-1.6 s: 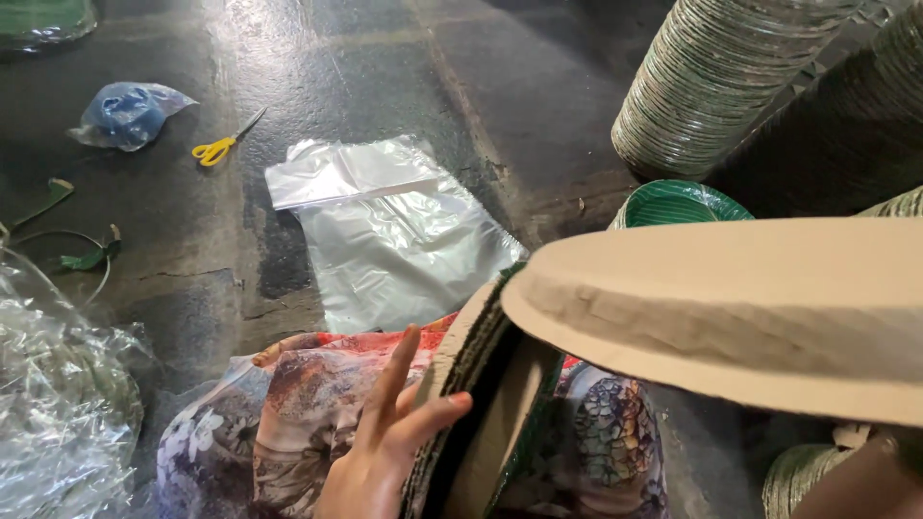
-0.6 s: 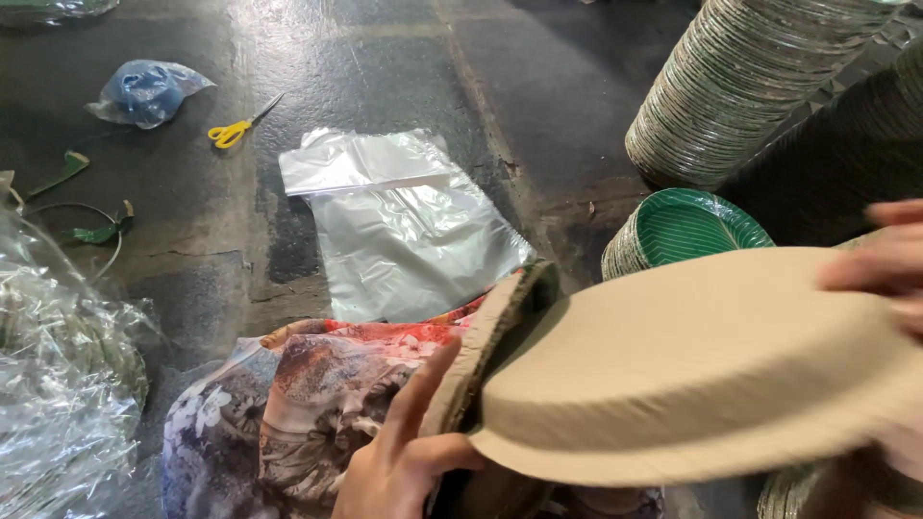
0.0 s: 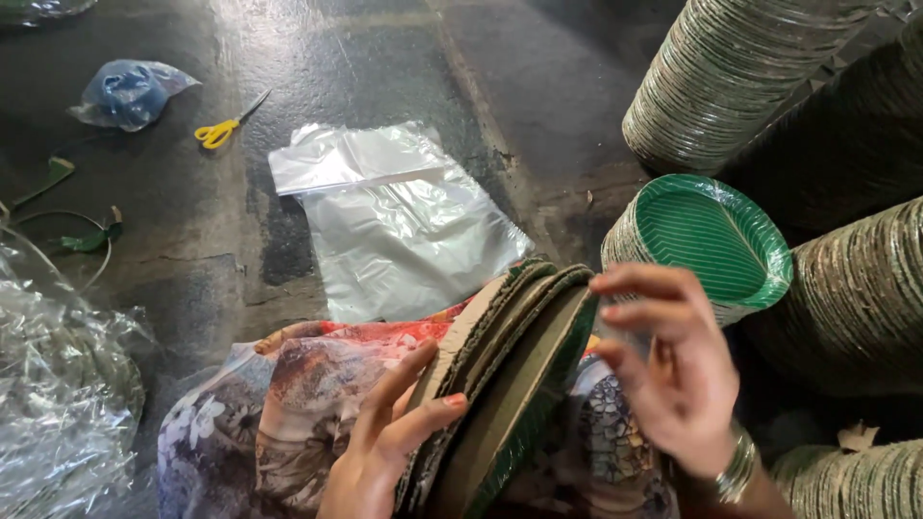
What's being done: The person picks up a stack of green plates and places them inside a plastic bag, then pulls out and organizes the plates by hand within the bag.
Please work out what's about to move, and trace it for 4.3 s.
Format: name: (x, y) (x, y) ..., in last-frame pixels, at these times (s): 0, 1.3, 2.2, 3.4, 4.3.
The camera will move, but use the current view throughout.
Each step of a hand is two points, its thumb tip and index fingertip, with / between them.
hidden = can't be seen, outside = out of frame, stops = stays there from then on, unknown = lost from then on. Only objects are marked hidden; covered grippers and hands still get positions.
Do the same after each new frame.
stack of green paper plates: (498, 396) (535, 412) (260, 459) (209, 395) (209, 395)
clear plastic bag: hidden hidden hidden (386, 227) (404, 238)
left hand: (472, 489)/(454, 401) (452, 452)/(457, 410) outside/(62, 493) (364, 234)/(365, 226) (381, 250)/(384, 236)
right hand: (600, 348)/(605, 312) (575, 400)/(596, 381) (467, 399)/(466, 360) (421, 304)/(431, 290) (427, 289)/(430, 290)

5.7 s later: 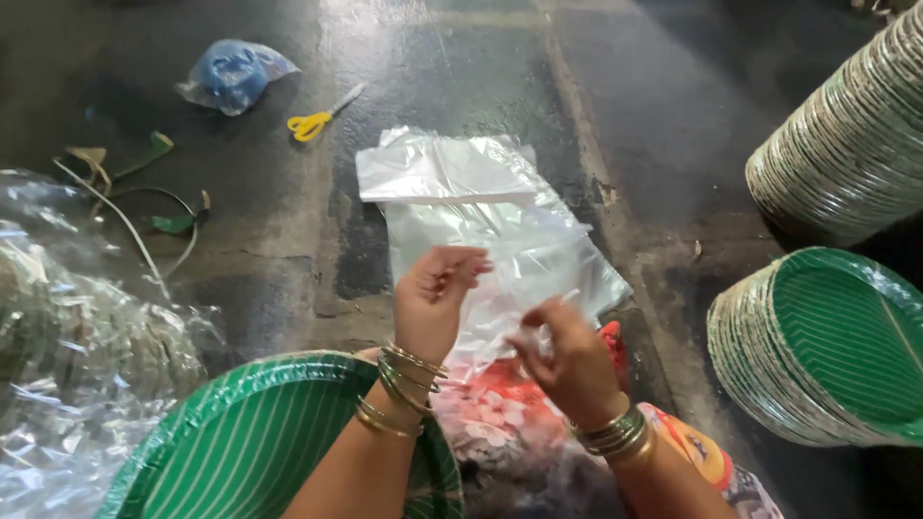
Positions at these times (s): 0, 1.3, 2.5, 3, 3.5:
stack of green paper plates: (281, 447) (281, 447) (281, 447) (281, 447) (449, 441)
clear plastic bag: (519, 288) (538, 325) (322, 327) (277, 413) (439, 426)
left hand: (468, 263)/(474, 258) (501, 309)/(519, 288) (186, 351)/(221, 330) outside/(141, 506) outside/(284, 437)
right hand: (506, 346)/(521, 334) (556, 325)/(564, 308) (483, 326)/(428, 297) (435, 413)/(411, 405) (645, 454)/(628, 408)

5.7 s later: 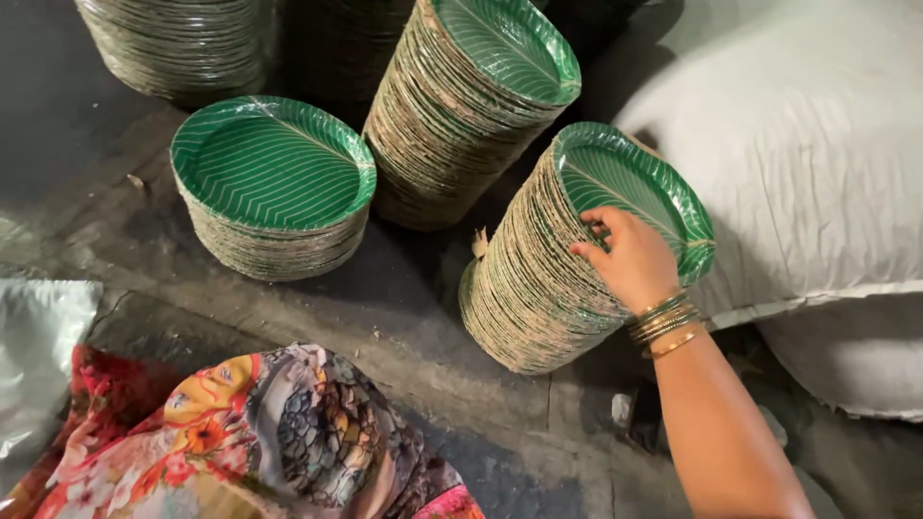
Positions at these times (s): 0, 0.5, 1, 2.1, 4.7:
stack of green paper plates: (635, 199) (626, 192) (113, 499) outside hidden
few green paper plates: (274, 161) (274, 161) (274, 161) (274, 161) (188, 220)
right hand: (570, 248)/(586, 219) (610, 214)/(617, 187) outside outside (224, 235)/(226, 208)

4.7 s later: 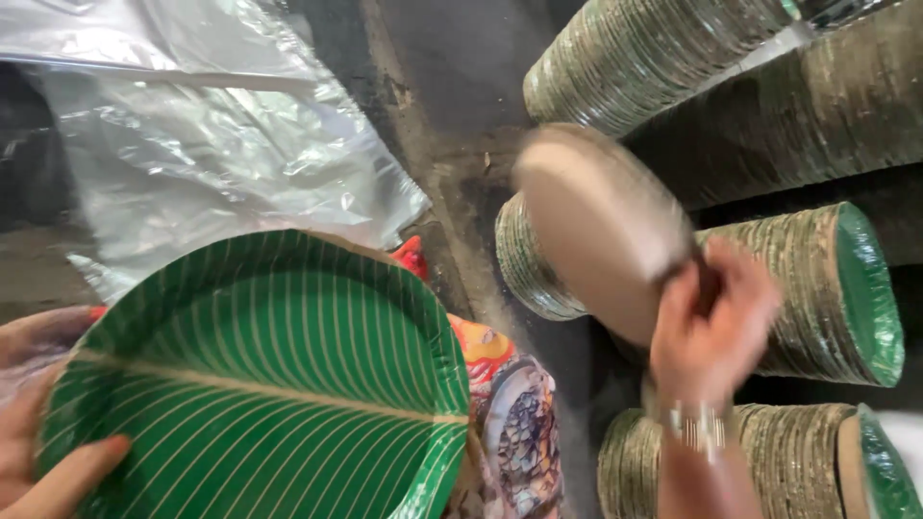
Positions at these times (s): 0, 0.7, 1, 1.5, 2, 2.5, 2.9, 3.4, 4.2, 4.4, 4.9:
few green paper plates: (606, 231) (384, 464) hidden hidden hidden hidden hidden hidden hidden hidden hidden
clear plastic bag: hidden hidden hidden hidden hidden hidden hidden (275, 187) (358, 175) (346, 194) (301, 252)
right hand: (678, 276)/(696, 263) outside outside outside outside outside outside (347, 235)/(370, 190) (360, 223)/(352, 167) (350, 230)/(366, 187) (372, 218)/(373, 237)

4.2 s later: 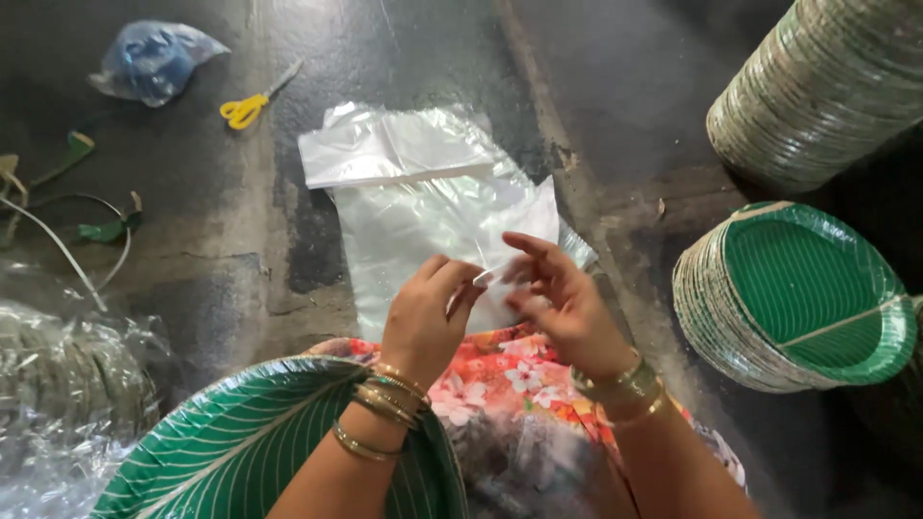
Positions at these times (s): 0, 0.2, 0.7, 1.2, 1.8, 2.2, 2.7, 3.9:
stack of green paper plates: (281, 454) (281, 454) (281, 454) (281, 454) (281, 454) (281, 454) (281, 454) outside
clear plastic bag: (512, 252) (499, 270) (467, 315) (502, 322) (499, 311) (497, 304) (428, 267) (480, 510)
left hand: (480, 288)/(482, 276) (472, 296)/(491, 277) (495, 299)/(484, 314) (491, 297)/(492, 297) (479, 301)/(458, 298) (496, 291)/(473, 245) (247, 293)/(248, 284) outside
right hand: (511, 293)/(506, 246) (503, 300)/(513, 265) (524, 287)/(527, 303) (522, 292)/(525, 297) (529, 300)/(534, 263) (543, 298)/(523, 272) (583, 285)/(572, 234) unknown

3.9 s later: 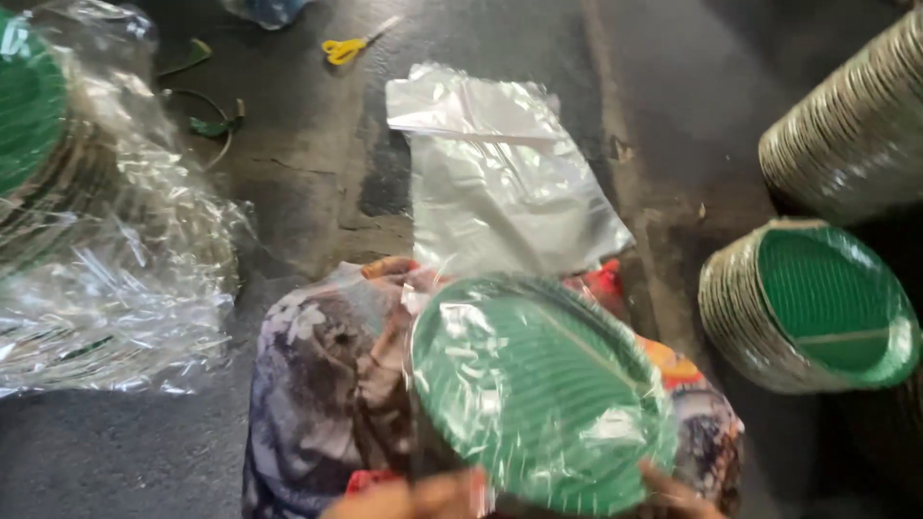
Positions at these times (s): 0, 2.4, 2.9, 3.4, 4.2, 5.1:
stack of green paper plates: hidden outside outside outside (611, 374) (445, 331)

